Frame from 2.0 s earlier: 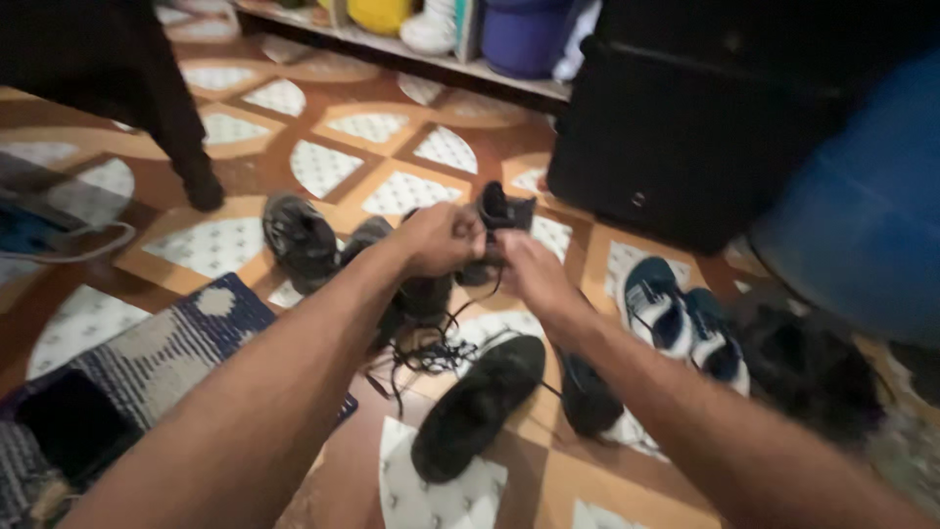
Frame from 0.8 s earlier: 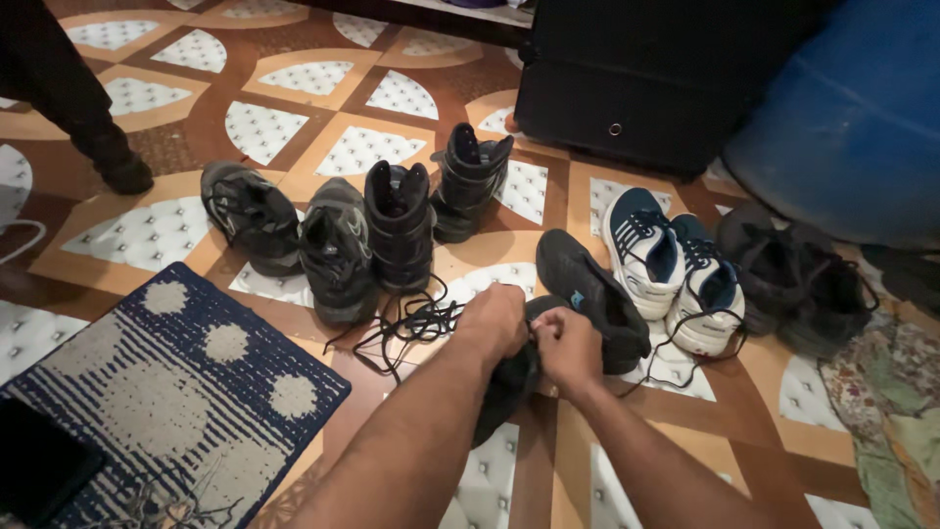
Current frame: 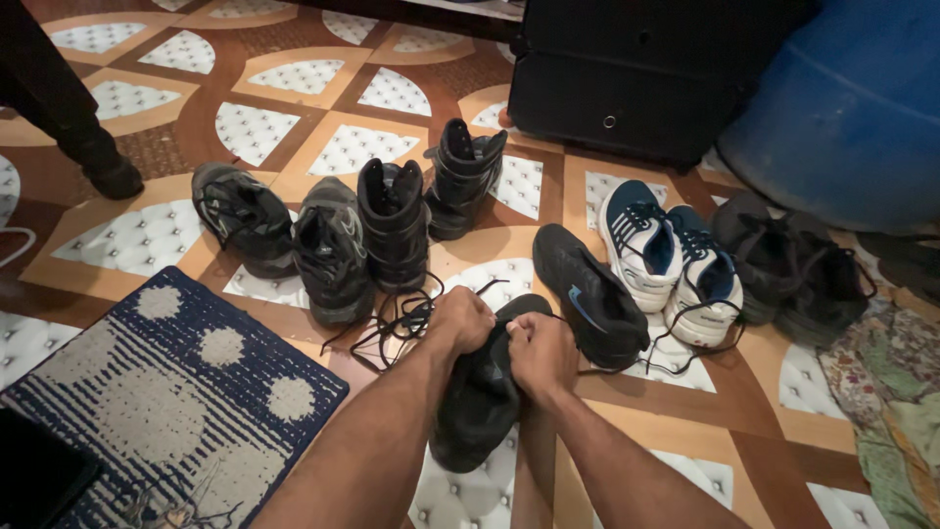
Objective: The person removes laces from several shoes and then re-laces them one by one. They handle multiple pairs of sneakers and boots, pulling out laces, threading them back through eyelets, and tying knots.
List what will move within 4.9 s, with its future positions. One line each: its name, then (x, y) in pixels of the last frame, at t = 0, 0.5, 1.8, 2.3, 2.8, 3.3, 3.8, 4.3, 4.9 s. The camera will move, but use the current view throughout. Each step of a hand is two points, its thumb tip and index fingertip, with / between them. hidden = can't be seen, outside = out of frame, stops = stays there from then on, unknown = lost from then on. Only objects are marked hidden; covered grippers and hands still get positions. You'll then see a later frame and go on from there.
black shoelace: (508, 329) (504, 331) (504, 338) (507, 329) (509, 329) (496, 334) (490, 333) (479, 307) (403, 232)
left hand: (490, 319)/(489, 316) (486, 324)/(488, 319) (493, 341)/(484, 324) (513, 337)/(491, 320) (503, 327)/(491, 325) (490, 326)/(488, 321) (483, 324)/(481, 323) (461, 288)/(460, 293) (115, 42)/(132, 26)
right hand: (511, 324)/(516, 327) (509, 328)/(510, 328) (509, 334)/(511, 330) (509, 330)/(513, 328) (510, 325)/(510, 328) (504, 333)/(508, 338) (504, 332)/(500, 327) (495, 342)/(531, 297) (501, 336)/(562, 335)

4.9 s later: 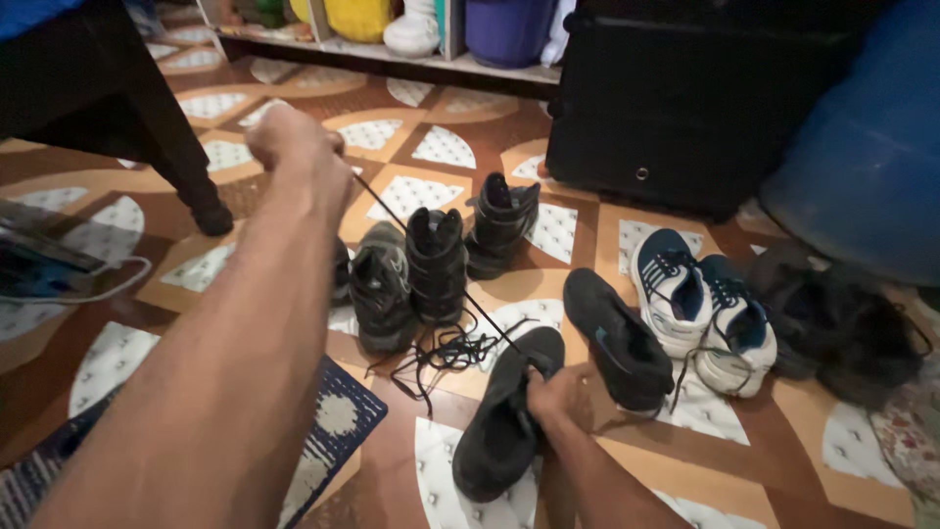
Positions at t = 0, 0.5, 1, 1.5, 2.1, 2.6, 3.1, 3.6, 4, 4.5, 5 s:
black sneaker: (507, 413) (487, 407) (487, 407) (487, 407) (487, 407) (500, 410) (531, 402) (524, 408) stops
black shoelace: (441, 269) (400, 189) (587, 171) (533, 186) (452, 269) (387, 215) (580, 393) (597, 408) (578, 457) (572, 458) (569, 460)
left hand: (227, 118)/(240, 106) outside outside outside outside/(467, 10) outside (457, 178)/(438, 186) (536, 369)/(513, 339) (518, 350)/(520, 347) stops
right hand: (529, 369)/(589, 373) (591, 292)/(596, 300) (662, 44)/(628, 15) outside/(664, 0) (585, 232)/(581, 229) (536, 391)/(559, 383) (578, 324)/(577, 341) (554, 324)/(556, 332) (545, 349)/(545, 347) (535, 360)/(541, 362) (530, 353)/(533, 353)

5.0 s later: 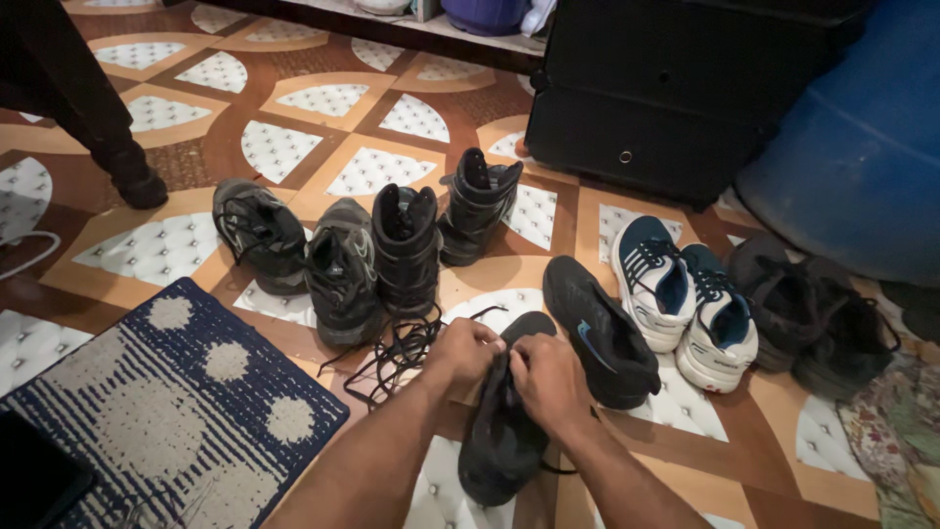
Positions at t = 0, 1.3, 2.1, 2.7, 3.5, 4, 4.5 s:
black sneaker: (505, 411) (502, 437) (502, 437) (502, 437) (502, 437) (509, 427) (524, 428)
black shoelace: (552, 467) (429, 401) (458, 319) (445, 374) (377, 417) (457, 485) (436, 388)
left hand: (502, 343)/(499, 344) (495, 213)/(479, 212) (527, 198)/(522, 221) (425, 172)/(444, 175) (330, 115)/(353, 123) (550, 310)/(539, 312) (546, 363)/(542, 361)
right hand: (513, 352)/(517, 352) (517, 303)/(508, 268) (522, 228)/(522, 219) (472, 270)/(480, 268) (429, 430)/(419, 400) (535, 380)/(557, 366) (568, 376)/(555, 368)

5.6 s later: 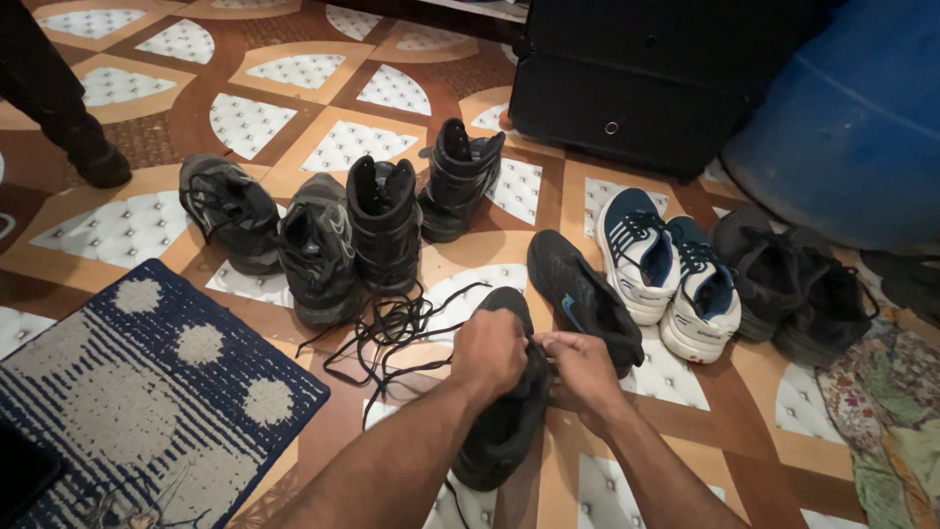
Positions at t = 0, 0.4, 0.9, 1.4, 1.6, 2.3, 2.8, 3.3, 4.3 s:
black sneaker: (508, 401) (508, 401) (492, 388) (498, 406) (504, 409) (504, 409) (510, 411) (498, 416) (507, 411)
black shoelace: (419, 369) (417, 367) (618, 296) (657, 336) (651, 341) (618, 382) (614, 407) (605, 408) (418, 318)
left hand: (520, 336)/(520, 337) (525, 334)/(525, 326) (493, 343)/(434, 277) (501, 334)/(467, 327) (463, 351)/(449, 357) (496, 365)/(445, 307) (497, 356)/(494, 345) (495, 356)/(496, 354) (278, 238)/(290, 249)
right hand: (545, 342)/(528, 345) (548, 332)/(538, 341) (856, 243)/(824, 234) (927, 236)/(926, 223) (920, 233)/(916, 220) (718, 280)/(702, 277) (535, 352)/(534, 352) (513, 358)/(516, 361) (518, 382)/(582, 336)

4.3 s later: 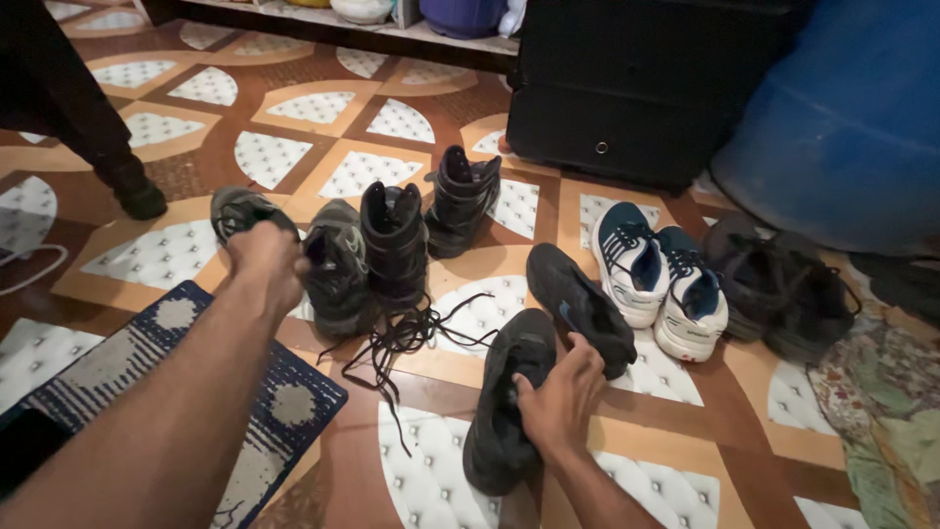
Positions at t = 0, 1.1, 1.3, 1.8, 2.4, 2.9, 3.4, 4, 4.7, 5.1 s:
black shoelace: (426, 325) (479, 319) (460, 308) (447, 398) (473, 353) (470, 378) (453, 355) stops
left hand: (299, 254)/(310, 263) (451, 270)/(454, 268) (386, 227)/(391, 222) (378, 160)/(398, 164) (555, 279)/(542, 275) (551, 309)/(548, 310) (539, 362)/(535, 358) (540, 368)/(536, 366) stops
right hand: (518, 379)/(575, 333) (519, 379)/(568, 342) (517, 378)/(567, 343) (537, 328)/(567, 327) (595, 283)/(583, 291) (577, 301)/(563, 302) (561, 369)/(561, 363) (566, 378)/(549, 369) (565, 369)/(548, 368) (554, 367)/(551, 369)

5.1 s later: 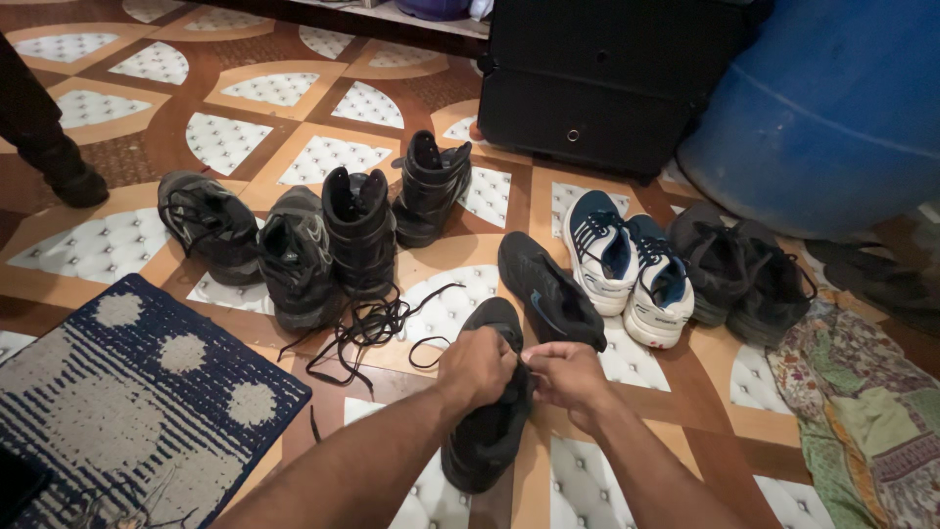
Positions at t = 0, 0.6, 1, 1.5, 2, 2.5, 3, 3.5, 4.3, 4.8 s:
black sneaker: (493, 406) (482, 373) (467, 372) (467, 383) (464, 387) (453, 385) (458, 390) (465, 375) stops
black shoelace: (420, 348) (589, 301) (625, 301) (614, 333) (482, 338) (463, 339) (458, 344) (414, 305) (415, 385) (435, 290)
left hand: (512, 355)/(506, 359) (460, 356)/(431, 307) (448, 349)/(418, 320) (433, 304)/(396, 296) (454, 353)/(448, 346) (449, 340)/(458, 343) (454, 337)/(457, 348) (292, 228)/(331, 241) (378, 309)/(359, 327) (399, 235)/(407, 239)
right hand: (527, 358)/(524, 359) (663, 283)/(647, 284) (902, 268)/(875, 260) (871, 257)/(863, 249) (496, 335)/(494, 337) (471, 339)/(475, 345) (466, 346)/(469, 347) (484, 362)/(536, 317) (489, 361)/(518, 339) (491, 360)/(522, 338)

